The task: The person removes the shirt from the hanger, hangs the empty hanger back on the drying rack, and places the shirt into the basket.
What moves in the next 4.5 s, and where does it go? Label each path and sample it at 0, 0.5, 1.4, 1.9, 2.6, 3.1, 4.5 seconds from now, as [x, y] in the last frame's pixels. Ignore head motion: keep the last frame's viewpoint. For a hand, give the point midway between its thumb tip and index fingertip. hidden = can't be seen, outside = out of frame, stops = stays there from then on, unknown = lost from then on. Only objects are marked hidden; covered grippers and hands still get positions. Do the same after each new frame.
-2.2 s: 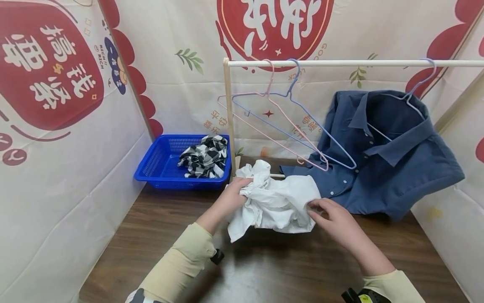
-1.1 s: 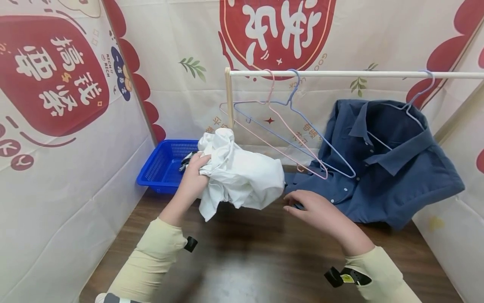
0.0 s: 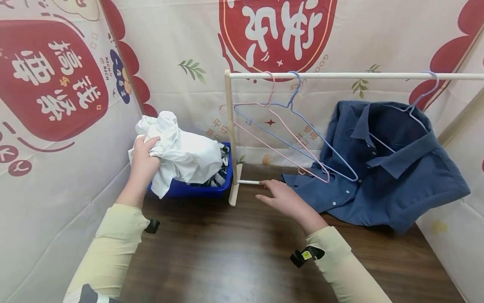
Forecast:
white shirt: [180, 155] [166, 151] [185, 148] [191, 157] [191, 162] [188, 163] [189, 167]
left hand: [166, 145] [158, 143] [187, 151] [195, 159] [212, 164] [208, 169] [229, 159]
right hand: [266, 190] [259, 191] [263, 188] [263, 186] [258, 187] [260, 188] [292, 188]

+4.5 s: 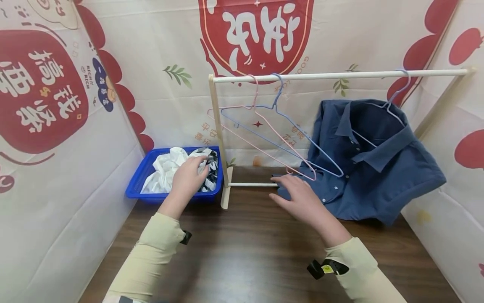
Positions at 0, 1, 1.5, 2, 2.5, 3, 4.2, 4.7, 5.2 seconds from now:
dark blue collared shirt: [367, 164] [367, 164] [364, 165] [365, 164] [364, 161] [360, 161] [351, 181] [348, 191] [347, 199]
light blue wire hanger: [385, 113] [385, 113] [385, 115] [385, 114] [385, 110] [380, 111] [363, 148] [359, 163] [361, 180]
left hand: [217, 162] [273, 167] [290, 181] [290, 184] [287, 179] [288, 177] [284, 183] [286, 189] [290, 198]
right hand: [279, 187] [384, 166] [428, 156] [438, 158] [435, 159] [431, 160] [423, 196] [426, 207] [432, 221]

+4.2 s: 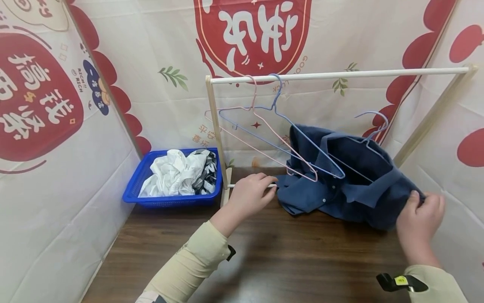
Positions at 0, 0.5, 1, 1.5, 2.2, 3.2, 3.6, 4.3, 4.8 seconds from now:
dark blue collared shirt: [352, 181] [349, 191] [348, 199] [344, 200] [329, 198] [296, 200] [277, 199] [266, 200] [266, 203]
light blue wire hanger: [364, 147] [360, 162] [362, 179] [351, 191] [328, 201] [293, 205] [273, 209] [257, 211] [255, 203]
left hand: [284, 184] [287, 190] [291, 199] [279, 206] [253, 212] [248, 210] [240, 204] [237, 202] [236, 204]
right hand: [426, 195] [429, 206] [435, 220] [427, 227] [395, 234] [353, 230] [337, 229] [327, 229] [319, 218]

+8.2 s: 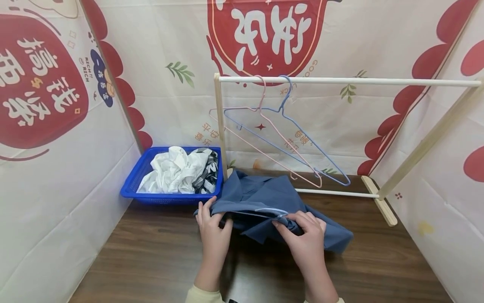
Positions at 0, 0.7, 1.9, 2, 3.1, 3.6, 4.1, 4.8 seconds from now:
dark blue collared shirt: [271, 210] [274, 211] [276, 210] [277, 211] [282, 210] [284, 215] [286, 216] [282, 216]
light blue wire hanger: [277, 218] [282, 221] [292, 203] [293, 202] [312, 205] [310, 200] [296, 202] [284, 192]
left hand: [237, 215] [230, 209] [226, 208] [227, 208] [243, 202] [248, 206] [252, 211] [239, 197]
right hand: [285, 221] [287, 222] [305, 208] [306, 209] [330, 206] [326, 201] [314, 201] [320, 200]

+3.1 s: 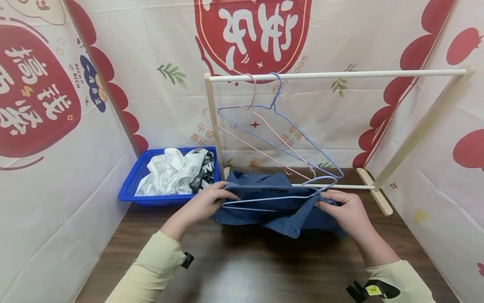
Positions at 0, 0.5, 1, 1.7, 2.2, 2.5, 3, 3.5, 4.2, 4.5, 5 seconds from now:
dark blue collared shirt: [277, 205] [278, 211] [281, 211] [276, 212] [280, 213] [282, 213] [286, 215] [285, 216] stops
light blue wire hanger: [306, 199] [304, 195] [290, 197] [278, 188] [267, 184] [257, 181] [246, 180] [240, 179] [252, 185] [259, 190] [266, 189]
left hand: [238, 199] [243, 203] [248, 208] [233, 195] [223, 195] [213, 194] [203, 197] [200, 197] [209, 201] [214, 203] [221, 207]
right hand: [324, 199] [320, 195] [308, 195] [314, 194] [328, 195] [332, 196] [341, 193] [344, 195] [332, 202] [332, 209] [351, 210]

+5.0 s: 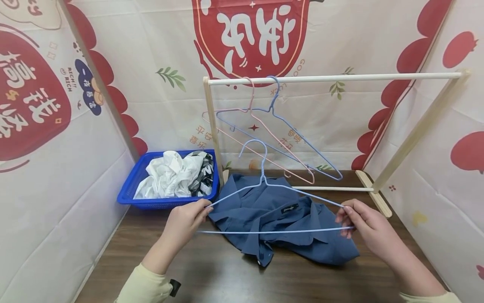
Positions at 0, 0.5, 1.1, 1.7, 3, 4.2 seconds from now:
light blue wire hanger: [265, 190] [281, 184] [335, 147] [378, 121] [307, 113] [285, 118]
left hand: [219, 208] [216, 205] [225, 195] [244, 192] [248, 194] [245, 197]
right hand: [349, 212] [375, 210] [422, 199] [450, 192] [368, 157] [348, 163]

